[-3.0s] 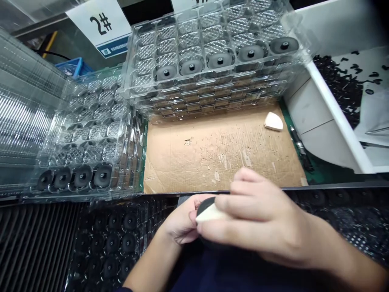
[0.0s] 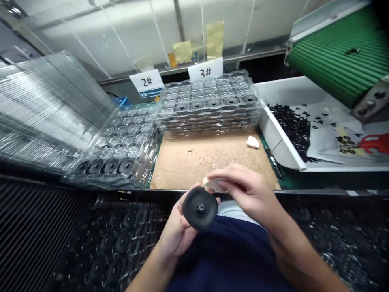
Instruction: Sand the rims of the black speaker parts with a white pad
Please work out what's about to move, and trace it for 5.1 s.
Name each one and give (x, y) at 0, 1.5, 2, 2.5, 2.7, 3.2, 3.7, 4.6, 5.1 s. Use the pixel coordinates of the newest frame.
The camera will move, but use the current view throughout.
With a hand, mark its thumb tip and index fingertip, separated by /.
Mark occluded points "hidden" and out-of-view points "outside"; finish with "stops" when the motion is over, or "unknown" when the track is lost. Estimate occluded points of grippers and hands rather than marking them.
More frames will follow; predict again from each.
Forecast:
black round speaker part: (200, 208) hidden (182, 170) (193, 170) (186, 166) (191, 167) hidden hidden (191, 163)
white triangular sanding pad: (214, 185) hidden (210, 171) (185, 157) (213, 167) (213, 155) (179, 158) (180, 158) (201, 164)
right hand: (218, 185)/(204, 185) (185, 161)/(176, 170) (210, 166)/(205, 166) (199, 155)/(187, 156) (214, 162)/(209, 159) (212, 158)/(205, 152) (194, 151)/(183, 156) (192, 161)/(182, 155) (203, 160)/(194, 159)

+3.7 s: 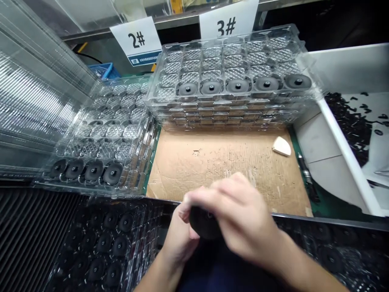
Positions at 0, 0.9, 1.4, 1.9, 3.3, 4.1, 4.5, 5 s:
black round speaker part: hidden hidden (206, 205) (208, 220) (209, 208) (234, 194) (247, 208) (247, 232)
white triangular sanding pad: (187, 200) (190, 206) (224, 210) hidden (206, 203) (245, 179) stops
right hand: (216, 201)/(195, 200) (214, 229)/(195, 214) (228, 207)/(213, 202) (212, 204)/(193, 205) (217, 201)/(196, 208) (263, 193)/(253, 193) (268, 207)/(269, 193) (260, 244)/(254, 229)

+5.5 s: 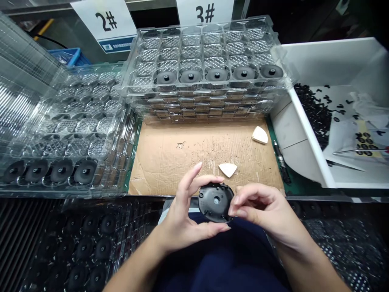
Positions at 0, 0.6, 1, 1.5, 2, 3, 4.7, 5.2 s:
black round speaker part: (216, 202) (209, 190) (275, 227) (321, 228) hidden hidden hidden hidden
left hand: (223, 229)/(199, 165) (215, 208)/(191, 162) (234, 211)/(233, 191) (232, 199)/(232, 189) (224, 210)/(226, 196) (145, 214)/(147, 202) (157, 237)/(157, 218) (148, 266)/(153, 245)
right hand: (234, 212)/(238, 204) (231, 211)/(225, 187) (280, 208)/(277, 219) (330, 224)/(333, 226) (301, 203)/(289, 192) (267, 192)/(258, 183) (260, 180)/(254, 176) (255, 181)/(248, 178)

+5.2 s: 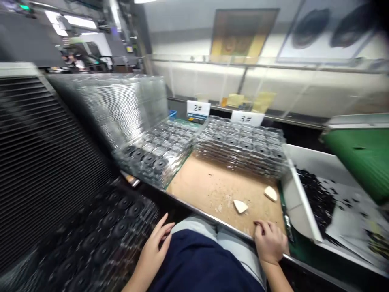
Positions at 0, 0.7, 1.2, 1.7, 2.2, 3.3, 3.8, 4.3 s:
white triangular sanding pad: (241, 206) (241, 206) (241, 206) (241, 206) (240, 207) (212, 205) (235, 205) (212, 189)
black round speaker part: outside outside outside (239, 225) (211, 206) (215, 196) (228, 205) hidden
right hand: (262, 226)/(256, 223) outside outside (233, 227)/(241, 194) (232, 203)/(235, 194) (224, 186)/(218, 179) (242, 192)/(234, 186) (233, 179)/(223, 177)

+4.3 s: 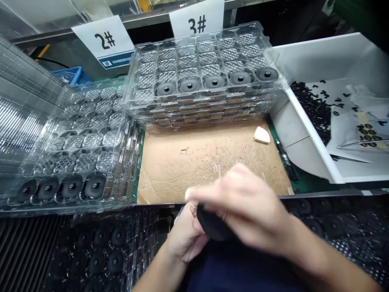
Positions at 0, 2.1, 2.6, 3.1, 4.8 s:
white triangular sanding pad: (191, 195) (216, 222) (212, 193) (195, 181) (236, 208)
black round speaker part: hidden (240, 211) hidden hidden (207, 223)
right hand: (217, 200)/(197, 196) (258, 224)/(231, 216) (229, 207)/(205, 206) (202, 190)/(187, 189) (234, 203)/(225, 198)

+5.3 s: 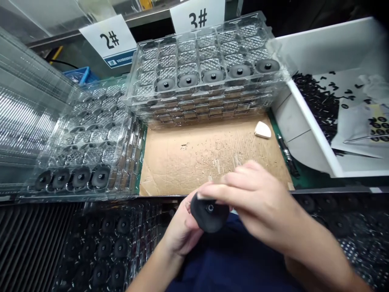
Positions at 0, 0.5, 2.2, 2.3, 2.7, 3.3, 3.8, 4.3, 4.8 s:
white triangular sanding pad: (205, 196) (174, 221) (173, 196) (163, 198) (178, 195) (190, 192) (197, 191) (170, 205) (198, 196)
black round speaker part: (210, 211) hidden (192, 207) (188, 203) (173, 191) (152, 194) (149, 193) (177, 198) (200, 208)
right hand: (214, 202)/(192, 201) (197, 215)/(183, 215) (185, 198)/(172, 201) (189, 193)/(172, 196) (204, 191)/(201, 192) (152, 181)/(144, 183) (201, 186)/(198, 183) (170, 206)/(158, 204) (221, 194)/(199, 198)

